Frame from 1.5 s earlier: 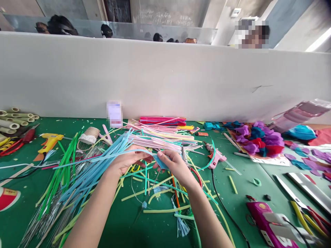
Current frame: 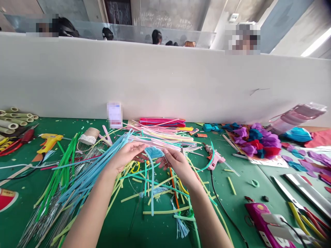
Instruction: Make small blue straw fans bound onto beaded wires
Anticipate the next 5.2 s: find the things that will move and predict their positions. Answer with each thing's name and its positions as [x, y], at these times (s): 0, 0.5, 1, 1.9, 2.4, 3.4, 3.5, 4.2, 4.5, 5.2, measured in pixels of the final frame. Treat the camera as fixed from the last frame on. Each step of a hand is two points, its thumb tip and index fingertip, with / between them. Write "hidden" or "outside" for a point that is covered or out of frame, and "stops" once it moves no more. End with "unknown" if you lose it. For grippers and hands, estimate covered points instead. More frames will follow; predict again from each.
small blue straw fan on beaded wire: [154, 152] [143, 142] [135, 146] [138, 148] [138, 148] [142, 149] [142, 148] stops
scissors with red and yellow handles: [188, 169] [185, 170] [198, 180] [173, 169] [171, 168] [177, 164] [178, 162] [174, 155] [175, 155] [178, 175]
left hand: [148, 145]/[149, 148] [140, 142]/[140, 139] [142, 151]/[141, 143] [144, 153]/[146, 140] [144, 153]/[147, 143] [148, 154]/[151, 144] [148, 153]/[150, 143] [150, 151]/[150, 143] [151, 152]/[150, 144] [152, 153]/[151, 144]
right hand: [162, 148]/[159, 156] [190, 176]/[190, 168] [189, 179]/[194, 176] [177, 177]/[176, 164] [176, 174]/[173, 162] [186, 168]/[177, 157] [185, 164]/[177, 154] [177, 152]/[177, 154] [177, 153]/[178, 155] [181, 176]/[180, 169]

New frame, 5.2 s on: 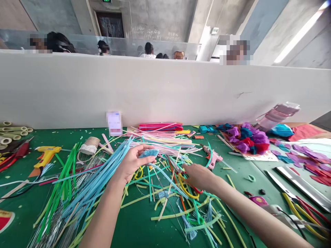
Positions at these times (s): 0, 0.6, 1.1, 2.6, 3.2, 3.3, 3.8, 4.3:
small blue straw fan on beaded wire: [149, 154] [149, 153] [148, 153] hidden [157, 164] [158, 166] [158, 172] [158, 172]
scissors with red and yellow handles: [182, 176] [181, 176] [181, 176] [181, 176] [177, 176] [179, 175] [188, 179] [194, 172]
left hand: [156, 157]/[155, 148] [158, 158]/[155, 147] [157, 158]/[155, 145] [136, 141]/[144, 140] [154, 159]/[155, 154] [155, 161]/[156, 154] [154, 174]/[155, 165] [157, 174]/[158, 166]
right hand: [185, 177]/[183, 171] [157, 150]/[159, 156] [158, 153]/[158, 155] unknown

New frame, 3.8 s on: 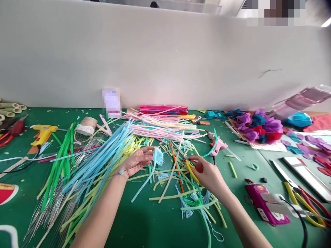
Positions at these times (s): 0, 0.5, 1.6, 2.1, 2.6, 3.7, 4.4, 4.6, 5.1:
small blue straw fan on beaded wire: [158, 157] [159, 156] [159, 158] [159, 158] [159, 160] [162, 173] [158, 176] [158, 176] [157, 173]
scissors with red and yellow handles: [189, 165] [198, 159] [175, 154] [173, 153] [173, 152] [184, 166] stops
left hand: [154, 158]/[156, 149] [157, 159]/[158, 151] [155, 158]/[157, 150] [156, 158]/[157, 153] [157, 158]/[158, 152] [158, 176]/[162, 174] [154, 179]/[159, 176] [154, 178]/[160, 176] [155, 174]/[158, 173]
right hand: [189, 166]/[189, 160] [191, 166]/[196, 156] [177, 158]/[173, 147] [177, 156]/[168, 145] [174, 152]/[172, 148] [165, 154]/[165, 159] [161, 164]/[158, 164] [161, 164]/[158, 164] [157, 160]/[157, 160]

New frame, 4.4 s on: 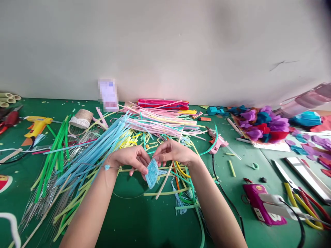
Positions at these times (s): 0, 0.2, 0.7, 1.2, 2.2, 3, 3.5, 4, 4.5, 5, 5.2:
small blue straw fan on beaded wire: [152, 173] [152, 173] [151, 169] [153, 152] [154, 148] [155, 149] [156, 150] [155, 147] [154, 150] stops
scissors with red and yellow handles: [179, 167] [179, 167] [179, 167] [179, 167] [179, 167] [179, 167] [179, 167] [176, 158] [179, 159] [188, 167] [181, 168]
left hand: [147, 175]/[154, 172] [148, 175]/[154, 173] [149, 170]/[153, 170] [153, 154]/[154, 147] [158, 154]/[157, 149] [159, 153]/[157, 149] [160, 153]/[158, 148] [154, 149]/[155, 137] [151, 152]/[152, 142] stops
right hand: [155, 161]/[153, 160] [155, 161]/[153, 160] [152, 156]/[152, 156] [154, 145]/[153, 144] [156, 142]/[155, 143] [158, 142]/[156, 143] [156, 140]/[156, 143] [178, 161]/[182, 154] [187, 166]/[181, 154] [202, 185]/[184, 160] [175, 187]/[179, 153]

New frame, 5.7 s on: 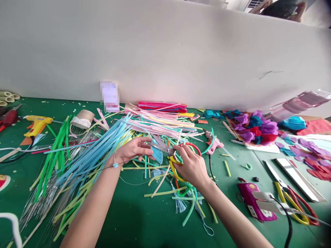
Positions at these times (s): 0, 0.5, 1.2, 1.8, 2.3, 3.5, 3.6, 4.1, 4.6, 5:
small blue straw fan on beaded wire: [157, 154] [158, 154] [161, 153] [160, 149] [159, 151] [157, 156] [157, 156] [158, 160] stops
scissors with red and yellow handles: [174, 154] [173, 151] [173, 147] [173, 152] [179, 148] [185, 153] stops
left hand: [153, 153]/[155, 143] [156, 155]/[158, 145] [158, 154]/[161, 145] [158, 151]/[157, 144] [155, 153]/[154, 144] [153, 159]/[158, 154] [153, 159]/[158, 154] [154, 162]/[155, 159] [154, 159]/[157, 155] [154, 163]/[154, 160]
right hand: [176, 158]/[172, 148] [174, 153]/[171, 144] [172, 148]/[170, 143] [166, 155]/[173, 148] [169, 155]/[178, 145] [156, 148]/[155, 148] [157, 146]/[156, 148] [157, 151]/[157, 150] stops

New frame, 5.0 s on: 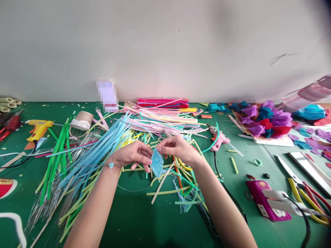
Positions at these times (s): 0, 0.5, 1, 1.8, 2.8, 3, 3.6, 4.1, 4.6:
small blue straw fan on beaded wire: [157, 163] [157, 162] [158, 161] [154, 154] [157, 135] [155, 132] [150, 139] [149, 144] [148, 147]
left hand: [154, 164]/[154, 160] [155, 162]/[154, 158] [155, 160]/[155, 156] [151, 155]/[153, 151] [153, 145]/[151, 144] [157, 142]/[153, 143] [152, 141]/[150, 144] [148, 140]/[149, 147] [149, 144]/[148, 144]
right hand: [156, 151]/[156, 151] [157, 152]/[157, 152] [153, 147]/[155, 150] [155, 146]/[156, 151] [165, 129]/[159, 127] [162, 131]/[158, 133] [157, 135]/[155, 143] [152, 141]/[152, 149] [149, 141]/[150, 151]

